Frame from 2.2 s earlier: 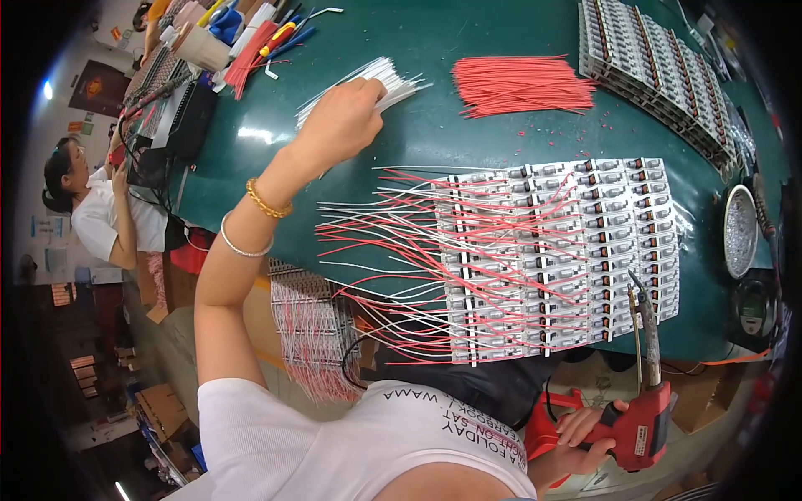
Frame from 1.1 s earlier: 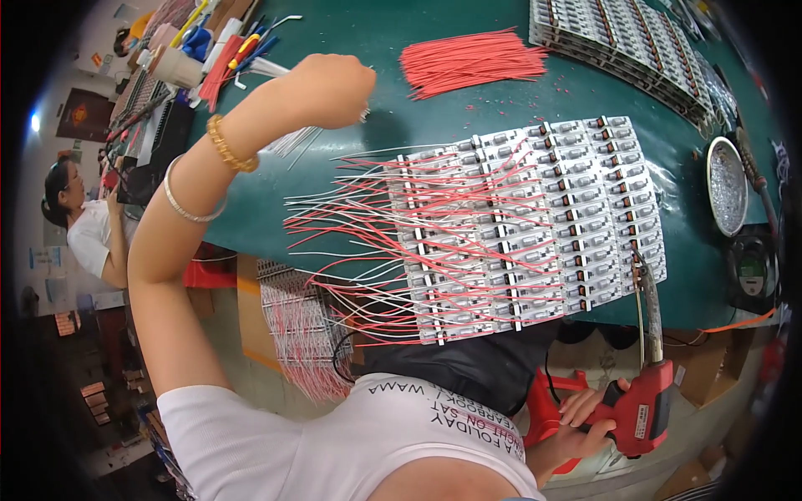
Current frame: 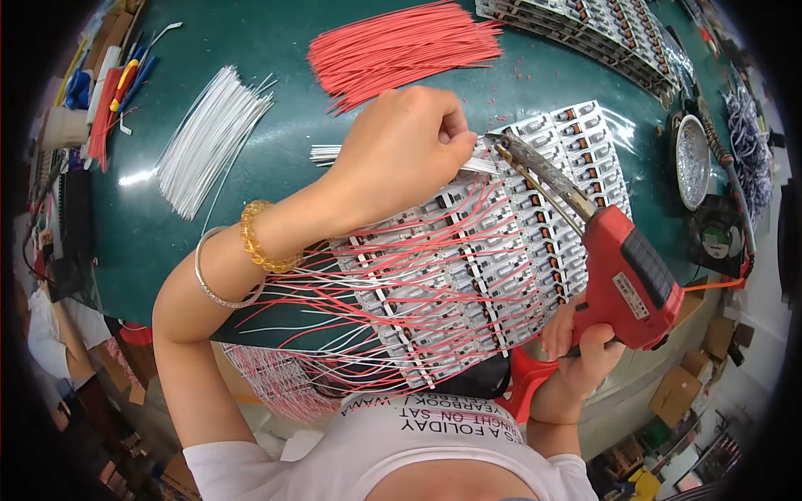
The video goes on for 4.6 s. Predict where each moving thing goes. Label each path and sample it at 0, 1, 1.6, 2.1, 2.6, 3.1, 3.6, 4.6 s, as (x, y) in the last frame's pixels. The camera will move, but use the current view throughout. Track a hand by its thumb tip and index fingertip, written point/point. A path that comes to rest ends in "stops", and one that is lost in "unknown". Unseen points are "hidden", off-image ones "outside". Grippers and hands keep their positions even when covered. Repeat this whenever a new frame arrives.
red soldering gun: (619, 261) (628, 283) (624, 285) (618, 283) (623, 293) (618, 299) (625, 307) (629, 315)
small bunch of white wires: (403, 159) (405, 168) (403, 168) (404, 168) (407, 171) (409, 177) (413, 180) (424, 185)
left hand: (467, 136)/(447, 138) (477, 151)/(459, 151) (476, 155)/(456, 152) (474, 155)/(455, 149) (484, 161)/(472, 152) (480, 168)/(469, 163) (479, 167)/(467, 164) (489, 171)/(480, 166)
right hand: (604, 334)/(580, 278) (613, 358)/(588, 283) (606, 355)/(581, 288) (596, 354)/(576, 292) (602, 365)/(583, 289) (602, 371)/(579, 296) (605, 377)/(583, 300) (606, 381)/(583, 303)

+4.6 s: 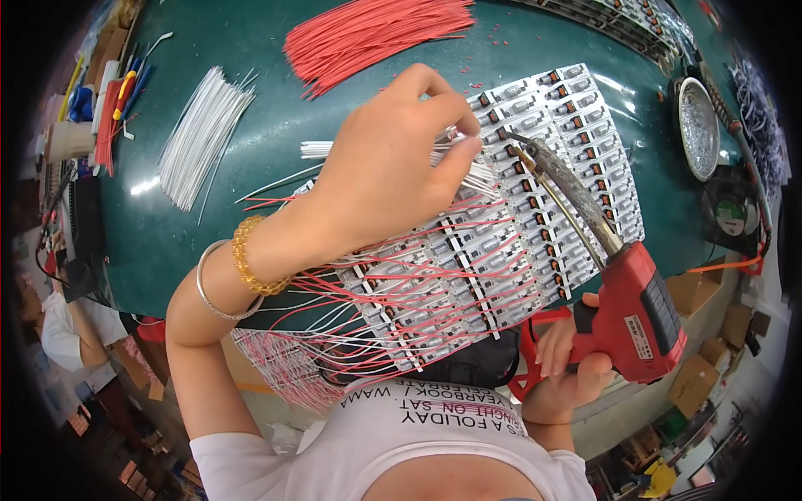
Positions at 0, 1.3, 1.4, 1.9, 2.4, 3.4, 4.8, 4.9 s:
red soldering gun: (633, 293) (628, 306) (627, 307) (617, 309) (626, 314) (620, 326) (624, 339) (626, 337)
small bunch of white wires: (399, 159) (401, 183) (399, 183) (400, 185) (410, 180) (413, 201) (418, 214) (418, 214)
left hand: (466, 141)/(456, 135) (471, 174)/(463, 167) (471, 172)/(461, 170) (475, 170)/(463, 170) (482, 169)/(469, 162) (486, 192)/(472, 179) (490, 209)/(480, 204) (490, 209)/(482, 202)
right hand: (607, 369)/(584, 281) (602, 380)/(588, 293) (607, 380)/(587, 296) (586, 377)/(574, 314) (604, 384)/(583, 303) (604, 385)/(577, 324) (601, 401)/(586, 327) (604, 401)/(587, 326)

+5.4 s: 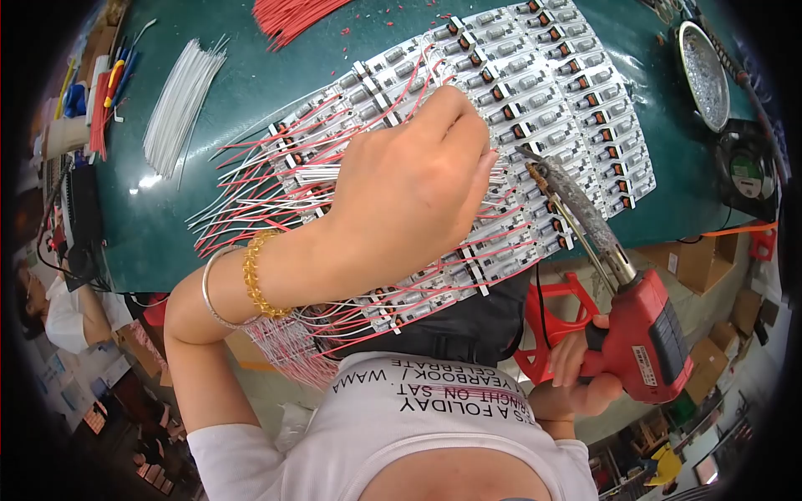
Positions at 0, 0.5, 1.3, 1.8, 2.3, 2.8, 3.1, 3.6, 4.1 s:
red soldering gun: (640, 321) (640, 323) (637, 331) (639, 332) (644, 342) (630, 341) (637, 338) (650, 340) (650, 338)
small bunch of white wires: (401, 175) (405, 175) (412, 194) (417, 191) (417, 204) (422, 202) (423, 201) (445, 204) (414, 202)
left hand: (473, 160)/(467, 156) (475, 161)/(470, 157) (479, 184)/(477, 182) (488, 181)/(482, 178) (485, 202)/(484, 199) (490, 201)/(488, 197) (492, 197)/(486, 195) (481, 202)/(471, 200) (446, 215)/(447, 210)
right hand: (619, 390)/(597, 306) (612, 393)/(597, 310) (615, 404)/(600, 315) (617, 392)/(598, 317) (619, 413)/(602, 322) (609, 390)/(592, 331) (615, 399)/(599, 319) (625, 408)/(609, 322) (626, 403)/(607, 317)

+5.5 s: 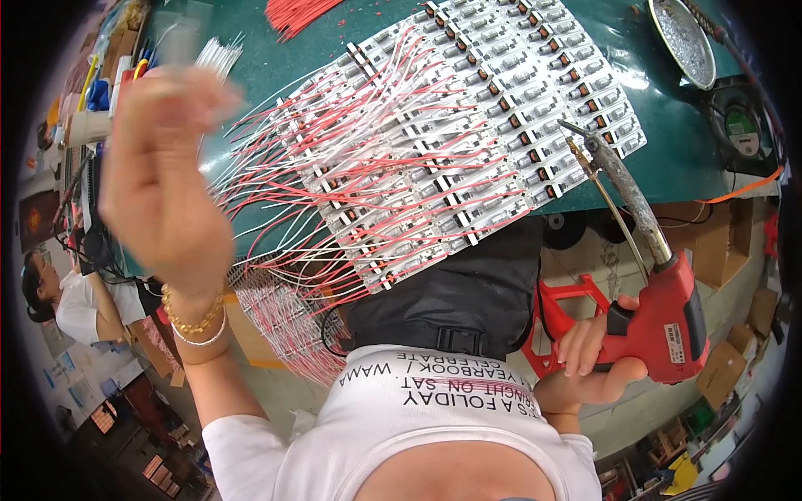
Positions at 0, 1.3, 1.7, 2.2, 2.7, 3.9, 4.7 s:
red soldering gun: (664, 303) (643, 330) (656, 340) (644, 353) (629, 345) (631, 359) (659, 344)
small bunch of white wires: (182, 75) (446, 176) (468, 129) (465, 189) hidden (465, 197) (464, 179)
left hand: (180, 92)/(209, 107) (476, 179)/(473, 167) (466, 134)/(472, 137) (487, 186)/(478, 184) unknown
right hand: (646, 376)/(622, 284) (615, 398)/(600, 309) (631, 422)/(618, 320) (628, 416)/(613, 327) (607, 422)/(600, 335) (611, 443)/(609, 347) (626, 431)/(623, 319)

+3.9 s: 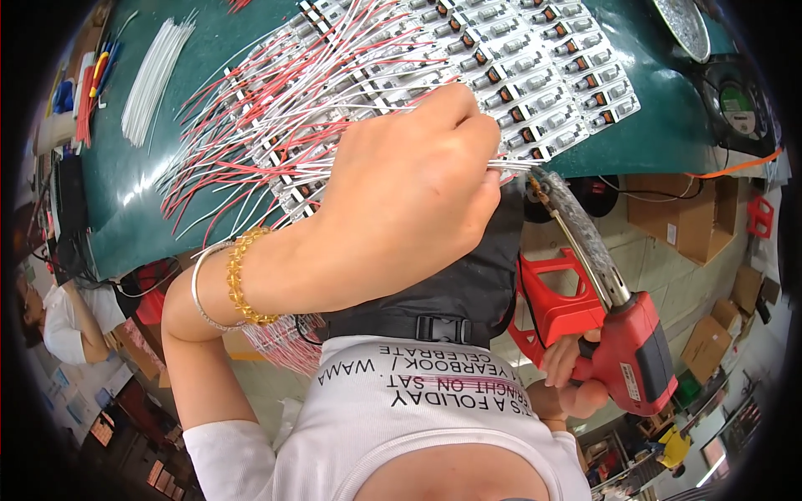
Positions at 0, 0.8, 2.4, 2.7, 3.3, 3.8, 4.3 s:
red soldering gun: (628, 341) (657, 324) (651, 333) (674, 302) (764, 277) (695, 83) (635, 59)
small bunch of white wires: (439, 163) (437, 143) (439, 155) (390, 123) (319, 145) (321, 7) (343, 5)
left hand: (470, 166)/(464, 160) (470, 159)/(462, 143) (482, 160)/(475, 150) (439, 114)/(420, 115) (355, 143)/(352, 134) outside outside
right hand: (609, 430)/(603, 327) (625, 417)/(618, 298) (617, 412)/(611, 302) (642, 370)/(634, 263) (701, 371)/(741, 225) (718, 189)/(647, 97) (662, 125)/(594, 97)

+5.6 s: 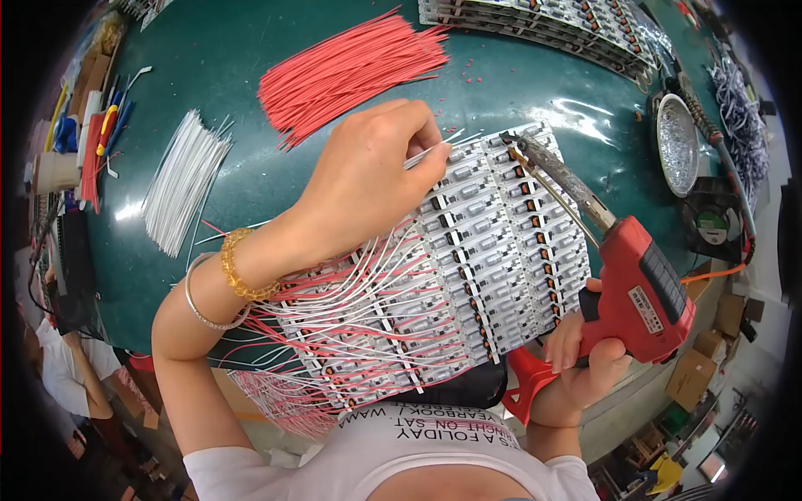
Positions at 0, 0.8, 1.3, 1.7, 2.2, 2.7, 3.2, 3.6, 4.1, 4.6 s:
red soldering gun: (634, 271) (615, 284) (620, 285) (622, 290) (638, 306) (619, 310) (617, 310) (613, 310) (631, 321) (609, 323)
small bunch of white wires: (396, 165) (405, 178) (406, 178) (406, 170) (407, 158) (408, 182) (408, 182) (407, 182) (410, 179) (418, 192)
right hand: (621, 347)/(594, 271) (600, 356)/(578, 296) (602, 359)/(584, 286) (605, 365)/(586, 290) (617, 377)/(590, 300) (601, 382)/(580, 306) (590, 383)/(579, 307) (587, 383)/(577, 307) (611, 393)/(584, 313) (585, 386)/(572, 322)

